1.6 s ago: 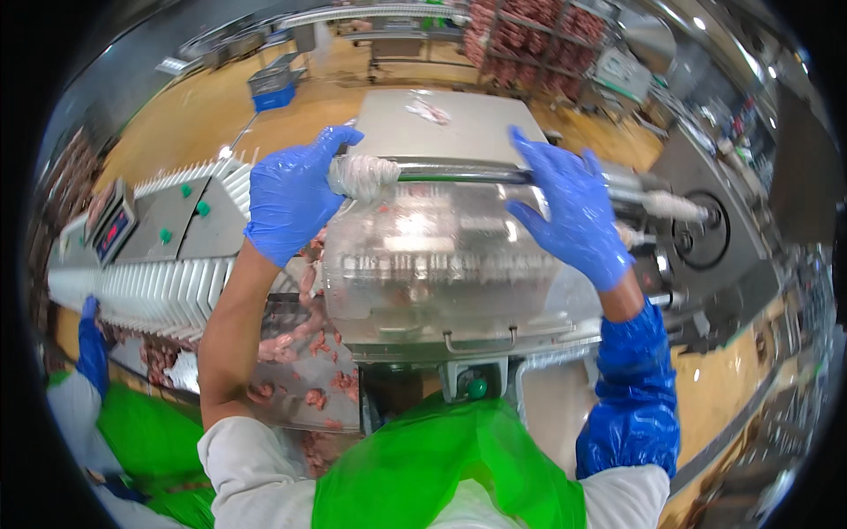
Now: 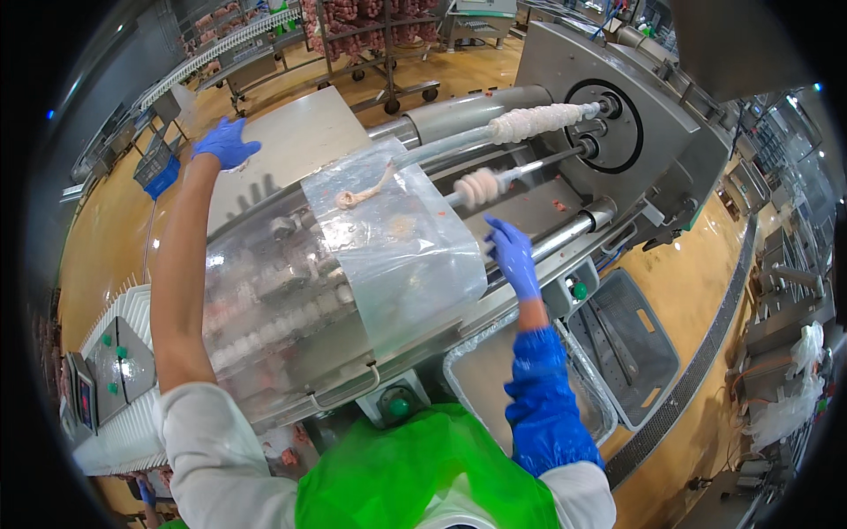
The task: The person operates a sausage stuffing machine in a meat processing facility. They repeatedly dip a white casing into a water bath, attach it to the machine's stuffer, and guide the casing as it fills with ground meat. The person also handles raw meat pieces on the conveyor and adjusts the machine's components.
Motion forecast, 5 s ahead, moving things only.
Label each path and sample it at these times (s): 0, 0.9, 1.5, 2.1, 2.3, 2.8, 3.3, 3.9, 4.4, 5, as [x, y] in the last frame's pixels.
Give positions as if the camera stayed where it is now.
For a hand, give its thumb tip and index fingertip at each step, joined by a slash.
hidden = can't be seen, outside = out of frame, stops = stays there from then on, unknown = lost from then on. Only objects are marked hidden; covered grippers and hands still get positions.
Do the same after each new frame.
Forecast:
white bunched sausage casing: [533, 123] [531, 120] [502, 130] [495, 133] [501, 132] [516, 123] [504, 130] stops
short pinkish casing bunch: [478, 188] [478, 188] [478, 188] [478, 188] [478, 188] [478, 188] [478, 188] [459, 194] stops
left hand: [259, 146]/[240, 120] [411, 162]/[407, 157] [430, 162]/[423, 157] [320, 215]/[313, 229] [186, 262]/[188, 276] [191, 274]/[201, 280] [274, 261]/[263, 224] [267, 268]/[256, 233] unknown
right hand: [502, 236]/[497, 222] [494, 201]/[488, 195] [538, 106]/[530, 101] [413, 165]/[411, 133] [432, 156]/[431, 140] [446, 149]/[441, 131] [478, 251]/[478, 246] [463, 210]/[458, 201] [507, 190]/[502, 179] [495, 190]/[490, 185]

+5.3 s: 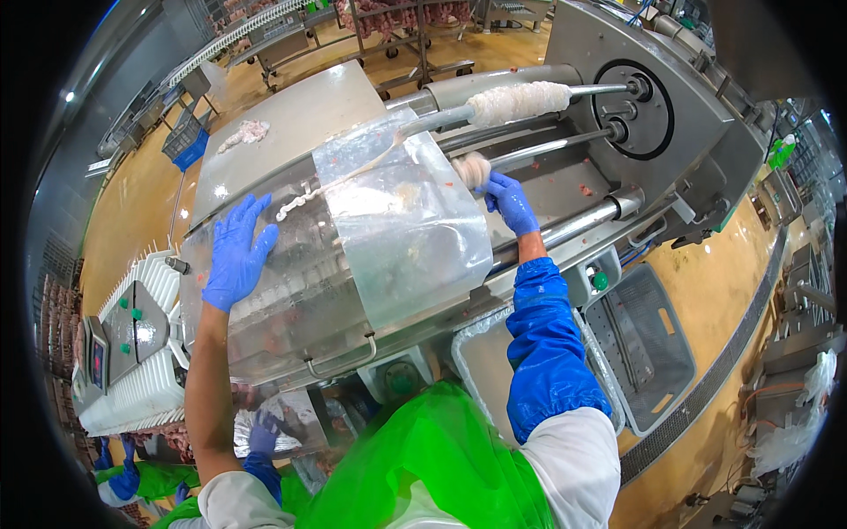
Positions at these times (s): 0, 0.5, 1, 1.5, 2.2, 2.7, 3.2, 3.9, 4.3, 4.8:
left hand: [271, 231]/[264, 199] [259, 235]/[253, 217] [261, 232]/[257, 215] [259, 233]/[255, 216] [259, 230]/[255, 214] [359, 391]/[363, 386] [413, 389]/[415, 383] [392, 384]/[391, 379] stops
right hand: [486, 185]/[478, 181] [456, 214]/[454, 206] [462, 196]/[460, 184] [471, 191]/[467, 180] [475, 187]/[471, 176] [525, 212]/[526, 201] [545, 227]/[548, 217] [572, 280]/[600, 272] [579, 279]/[597, 269] [579, 279]/[598, 272]

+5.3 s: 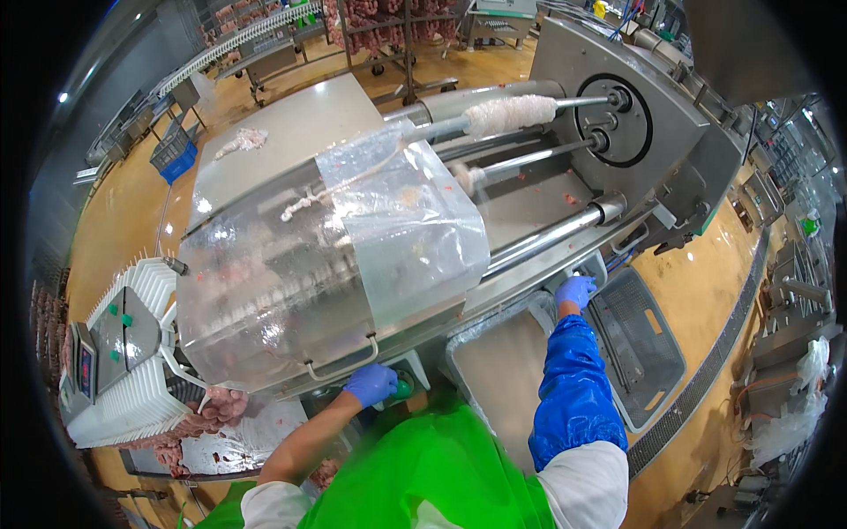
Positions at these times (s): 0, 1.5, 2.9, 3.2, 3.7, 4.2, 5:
white bunched sausage casing: [510, 114] [510, 114] [510, 114] [510, 114] [510, 114] [514, 164] [502, 167]
left hand: [394, 392]/[392, 387] [401, 388]/[398, 386] [391, 395]/[384, 394] [387, 391]/[379, 391] [394, 392]/[384, 391] [394, 392]/[390, 386] [372, 411]/[370, 406]
right hand: [573, 284]/[590, 277] [579, 288]/[601, 279] [574, 290]/[589, 281] [570, 291]/[590, 282] [564, 294]/[590, 283] [459, 189]/[460, 157] [456, 245]/[459, 237]

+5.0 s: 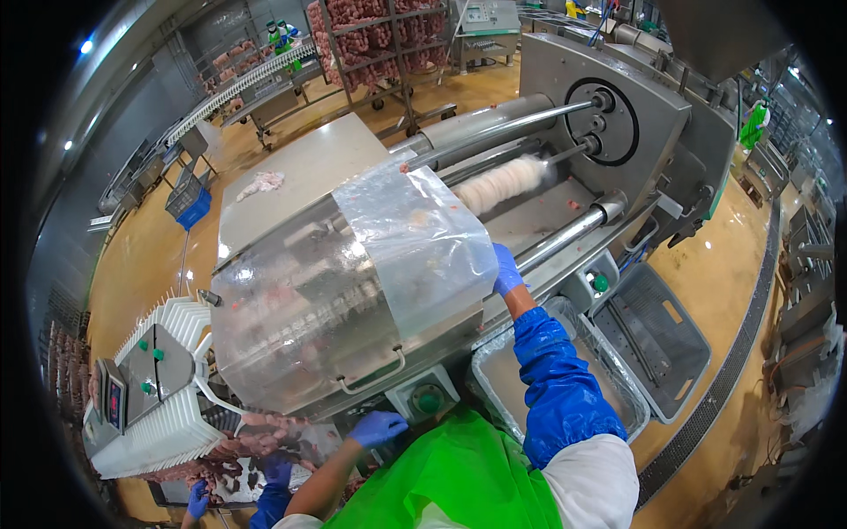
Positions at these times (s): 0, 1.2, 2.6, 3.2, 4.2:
left hand: [405, 428]/[404, 425] [414, 444]/[412, 438] [406, 448]/[405, 445] [404, 436]/[402, 436] [410, 442]/[402, 439]
right hand: [468, 263]/[470, 255] [452, 222]/[451, 216] [498, 207]/[493, 208] [522, 195]/[518, 195] [488, 290]/[486, 268]

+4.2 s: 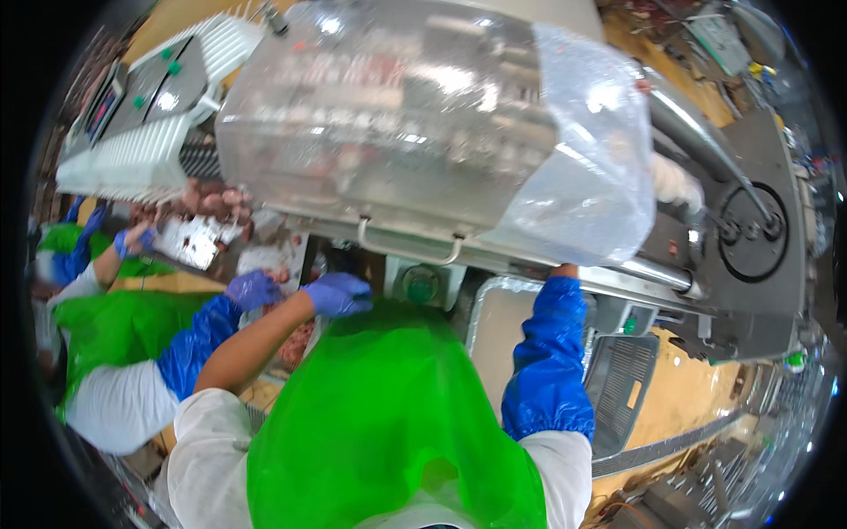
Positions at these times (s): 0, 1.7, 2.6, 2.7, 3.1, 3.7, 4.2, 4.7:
white bunched sausage casing: hidden hidden hidden hidden hidden hidden [493, 351] [499, 380]
left hand: [368, 311]/[363, 298] [381, 333]/[381, 325] [266, 323]/[264, 320] [264, 330]/[261, 328] [285, 352]/[283, 349] [283, 356]/[281, 351] [357, 353]/[360, 340] [525, 333]/[539, 333]
right hand: [550, 234]/[566, 215] [545, 264]/[551, 263] [490, 398]/[492, 396] [477, 404]/[479, 402] [454, 366]/[459, 362] [460, 365]/[461, 362] [474, 387]/[481, 377] [471, 410]/[484, 393]

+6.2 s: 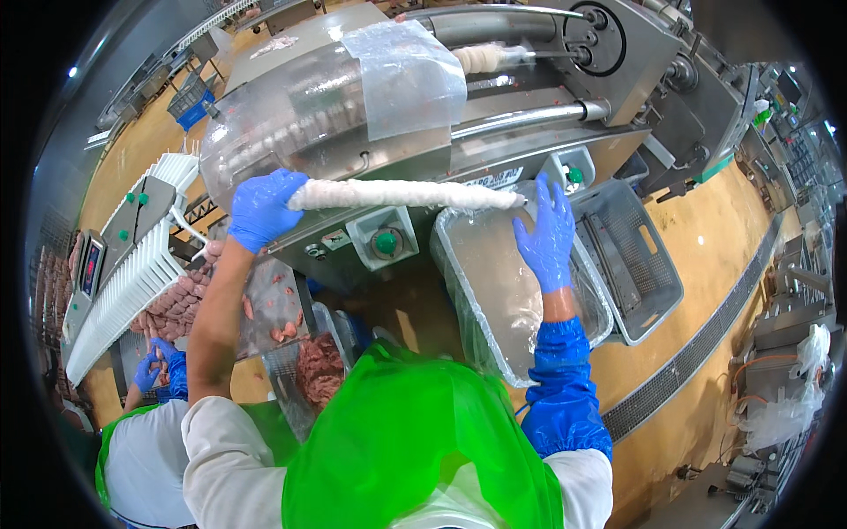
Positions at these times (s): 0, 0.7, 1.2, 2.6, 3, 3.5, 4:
white bunched sausage casing: [404, 194] [334, 127] [322, 58] [300, 68] [297, 71] [301, 84] [324, 61]
steel casing rod: [404, 194] [340, 127] [322, 58] [293, 73] [290, 76] [293, 88] [307, 69]
left hand: [297, 204]/[302, 184] [256, 139]/[258, 117] [264, 90]/[258, 67] [237, 116]/[229, 119] [236, 113]/[227, 117] [229, 120]/[224, 121] [256, 100]/[252, 98]
right hand: [522, 220]/[538, 189] [440, 141]/[453, 135] [386, 53]/[394, 45] [478, 146]/[481, 148] [376, 252]/[384, 260] [429, 155]/[431, 165] [388, 43]/[368, 29]

